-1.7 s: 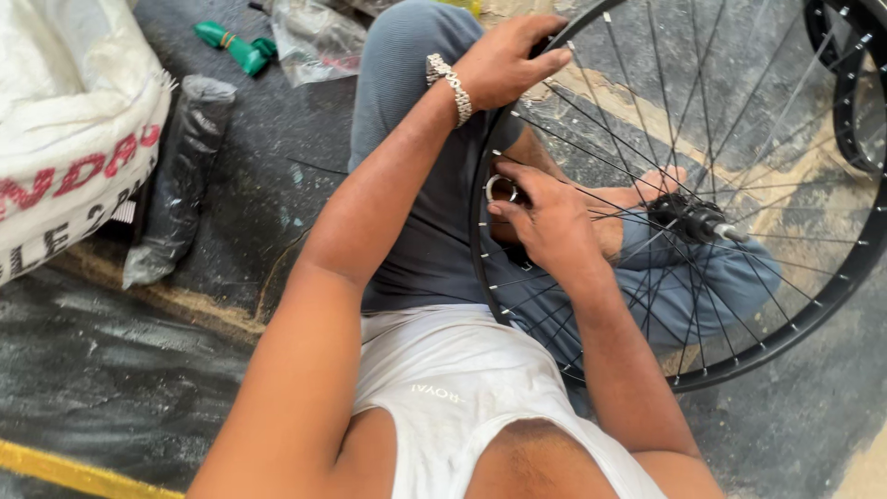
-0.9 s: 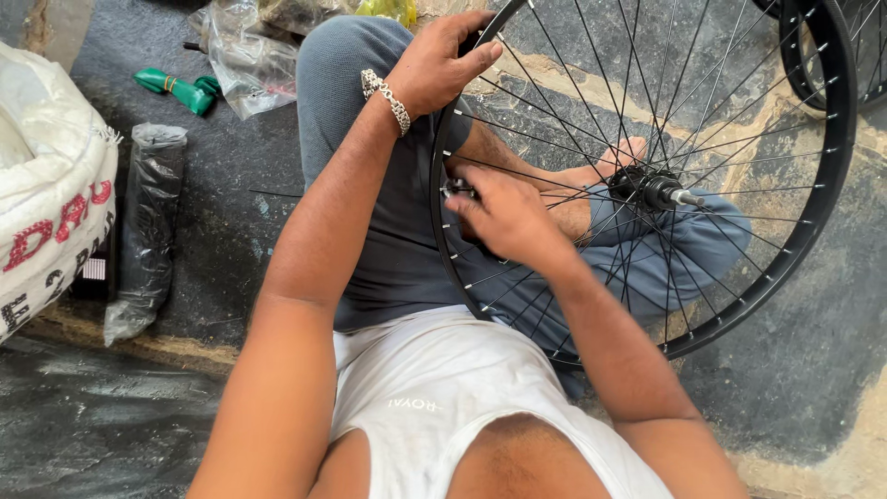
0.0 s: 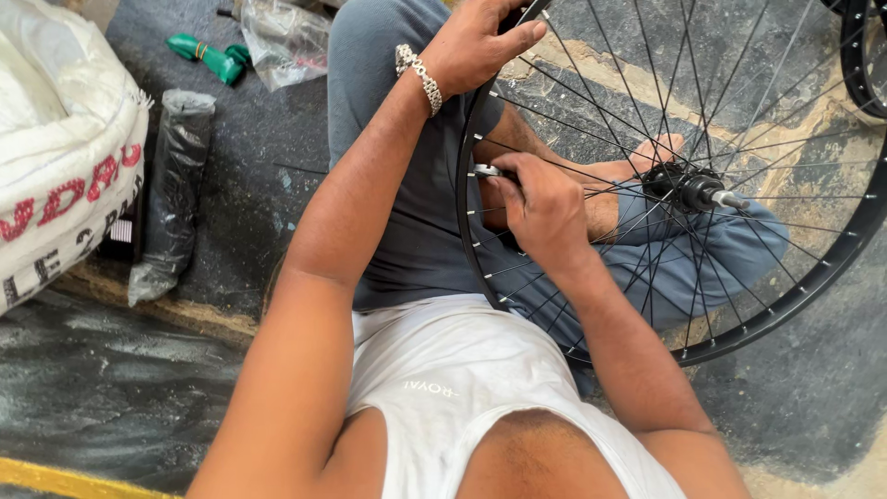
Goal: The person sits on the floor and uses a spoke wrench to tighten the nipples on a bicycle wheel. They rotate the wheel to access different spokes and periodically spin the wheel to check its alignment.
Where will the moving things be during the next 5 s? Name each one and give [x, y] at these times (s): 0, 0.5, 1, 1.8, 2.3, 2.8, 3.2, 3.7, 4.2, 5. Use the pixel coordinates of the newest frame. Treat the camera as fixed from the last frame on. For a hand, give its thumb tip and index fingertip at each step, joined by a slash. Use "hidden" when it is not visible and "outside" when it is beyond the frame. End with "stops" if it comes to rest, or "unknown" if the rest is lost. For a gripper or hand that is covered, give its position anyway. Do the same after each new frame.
silver ring-shaped spoke wrench: [489, 171] [477, 200] [478, 204] [474, 205] [474, 205] [477, 207] [479, 207] [482, 208] stops
left hand: [541, 28]/[530, 18] [541, 24]/[514, 35] [539, 22]/[519, 31] [539, 25]/[520, 33] [540, 23]/[521, 25] [537, 22]/[520, 29] [538, 22]/[519, 29] [536, 24]/[527, 4] [540, 34]/[536, 12] [544, 32]/[536, 4]
right hand: [497, 178]/[502, 165] [485, 204]/[485, 189] [482, 203]/[481, 188] [482, 223]/[487, 213] [481, 213]/[494, 203] [477, 217]/[475, 195] [495, 210]/[479, 177] [498, 209]/[492, 194] [477, 232]/[480, 192] [491, 211]/[488, 195]

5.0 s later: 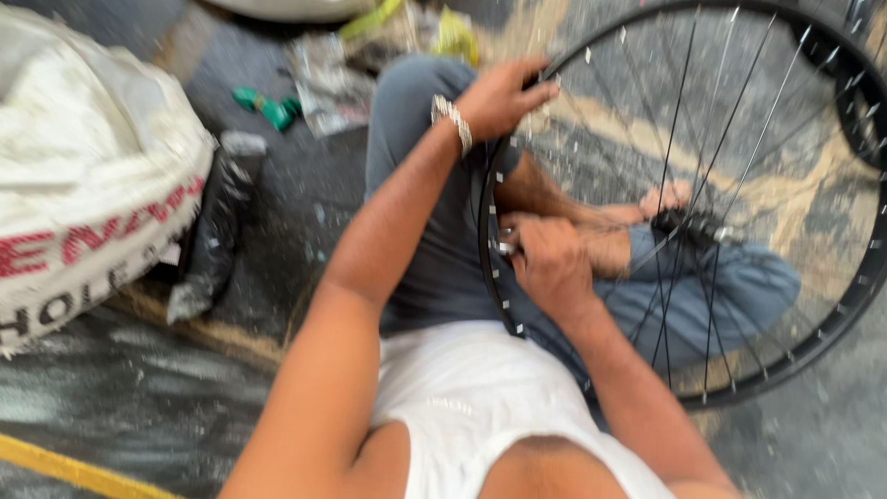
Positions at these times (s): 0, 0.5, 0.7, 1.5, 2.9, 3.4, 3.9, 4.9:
silver ring-shaped spoke wrench: [507, 243] [497, 239] [499, 244] [500, 237] [517, 160] [610, 216] [516, 198] [506, 202]
left hand: [561, 92]/[554, 69] [557, 86]/[551, 74] [554, 89]/[547, 81] [552, 87]/[553, 68] [515, 172]/[502, 105] [529, 187]/[502, 108] [515, 145]/[512, 104] [517, 140]/[516, 105]
right hand: [510, 245]/[508, 229] [495, 252]/[505, 239] [512, 238]/[506, 228] [494, 253]/[498, 213] [524, 155]/[530, 146] [617, 216]/[626, 210] [520, 206]/[521, 192] [507, 209]/[507, 192]

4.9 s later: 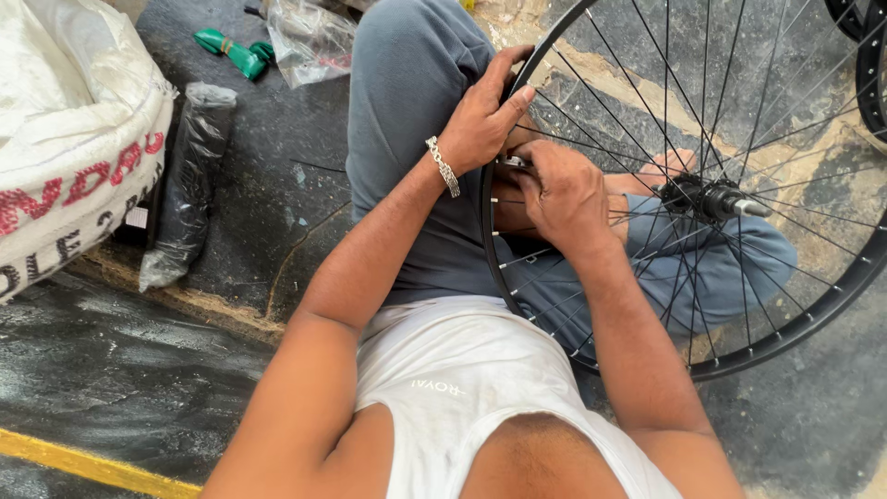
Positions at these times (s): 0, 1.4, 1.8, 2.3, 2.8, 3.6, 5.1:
black spoked bicycle wheel: [700, 190] [703, 193] [712, 191] [702, 192] [680, 189] [638, 183] [645, 189]
silver ring-shaped spoke wrench: [517, 164] [499, 192] [512, 190] [510, 187] [504, 185] outside [854, 456]
left hand: [530, 90]/[530, 48] [533, 76]/[538, 29] [533, 75]/[539, 32] [528, 72]/[531, 30] [509, 85]/[513, 36] [513, 204]/[542, 121] [531, 225]/[573, 178]
right hand: [518, 172]/[518, 153] [521, 195]/[515, 185] [509, 195]/[517, 194] [500, 209]/[518, 197] [497, 210]/[512, 191] outside [844, 432]/[830, 411]

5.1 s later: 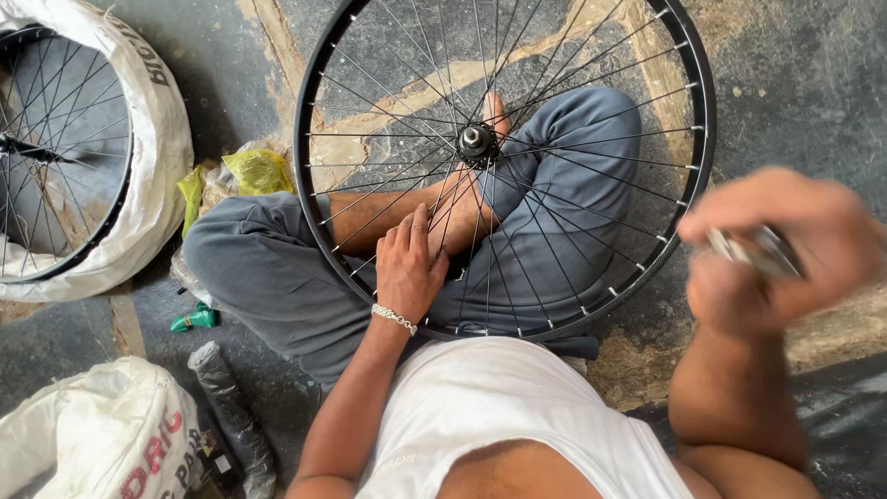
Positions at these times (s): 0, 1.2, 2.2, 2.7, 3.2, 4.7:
black spoked bicycle wheel: [488, 144] [494, 135] [488, 135] [488, 136] [482, 138] [494, 57]
left hand: [442, 249]/[422, 201] [433, 236]/[412, 210] [436, 233]/[413, 202] [434, 232]/[413, 202] [383, 180]/[365, 162] [404, 123]/outside
right hand: [703, 246]/[715, 219] [546, 240]/[573, 205] [569, 220]/[601, 154] [568, 205]/[632, 110] [623, 137]/[635, 127] [494, 75]/[481, 37]

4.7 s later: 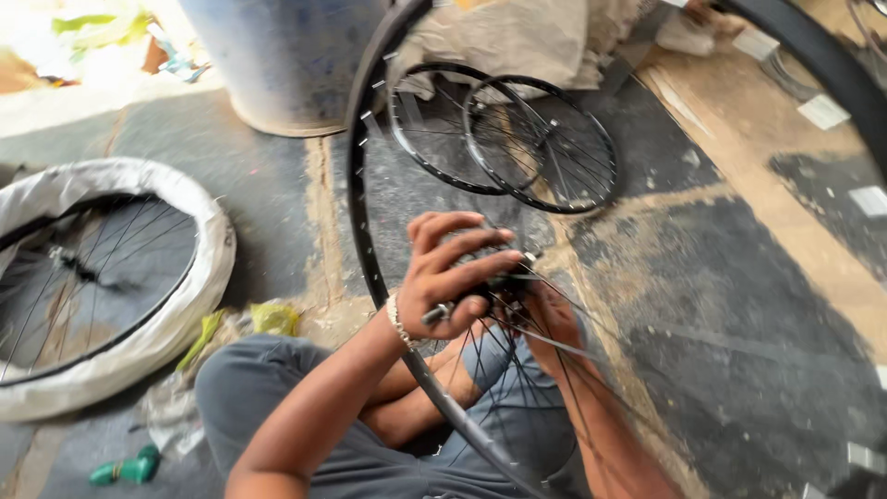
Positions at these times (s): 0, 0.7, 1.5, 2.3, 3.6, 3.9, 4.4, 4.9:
black spoked bicycle wheel: [520, 288] [541, 303] [411, 221] [431, 223] [435, 230] [433, 231] [433, 248] [409, 265]
left hand: [487, 297]/[514, 250] [505, 381]/[554, 325] [342, 229]/[317, 179] [353, 223]/[334, 181] [358, 232]/[338, 187] [355, 232]/[335, 188] [358, 248]/[340, 204] [361, 258]/[374, 233]
right hand: [515, 302]/[508, 283] [557, 237]/[548, 222] [446, 193]/[457, 210] [449, 199]/[457, 227] [452, 206]/[458, 224] [449, 208]/[460, 237] [470, 221]/[464, 243] [451, 254]/[453, 258]

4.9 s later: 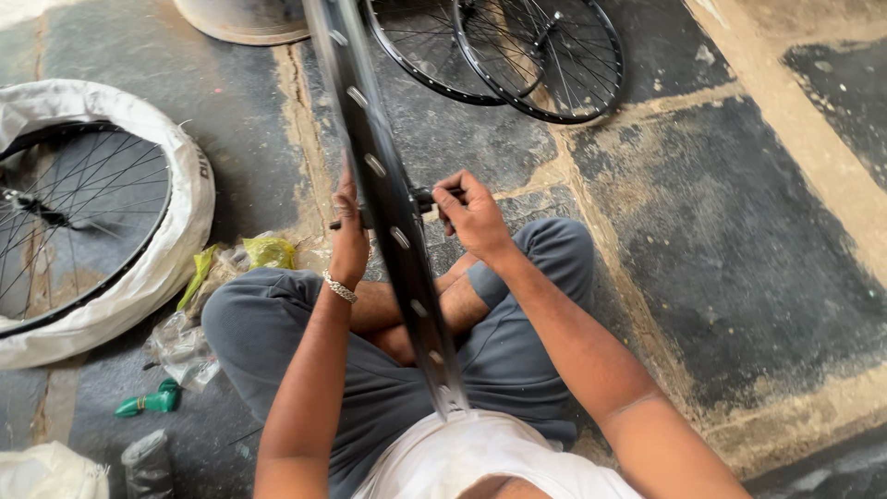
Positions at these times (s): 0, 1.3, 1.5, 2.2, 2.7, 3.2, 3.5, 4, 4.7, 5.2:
black spoked bicycle wheel: [391, 205] [431, 196] [440, 173] [482, 203] [469, 200] [456, 191] [457, 193] [472, 170] [453, 282] [458, 273]
silver ring-shaped spoke wrench: hidden hidden [446, 287] [448, 278] [441, 271] [445, 271] [436, 269] [432, 274] [422, 359] [424, 365]
left hand: [336, 197]/[347, 168] [419, 359]/[400, 296] [428, 362]/[417, 305] [401, 271]/[387, 266] [395, 267]/[381, 263] [378, 263]/[366, 267] [380, 267]/[366, 274] [325, 287]/[313, 278] [348, 322]/[311, 304] [372, 306]/[297, 278]
right hand: [437, 192]/[439, 196] [424, 315]/[435, 292] [435, 288]/[436, 284] [455, 226]/[433, 250] [441, 225]/[428, 248] [447, 219]/[426, 253] [433, 217]/[419, 256] [425, 227]/[410, 260] [394, 339]/[386, 324] [424, 368]/[410, 344]

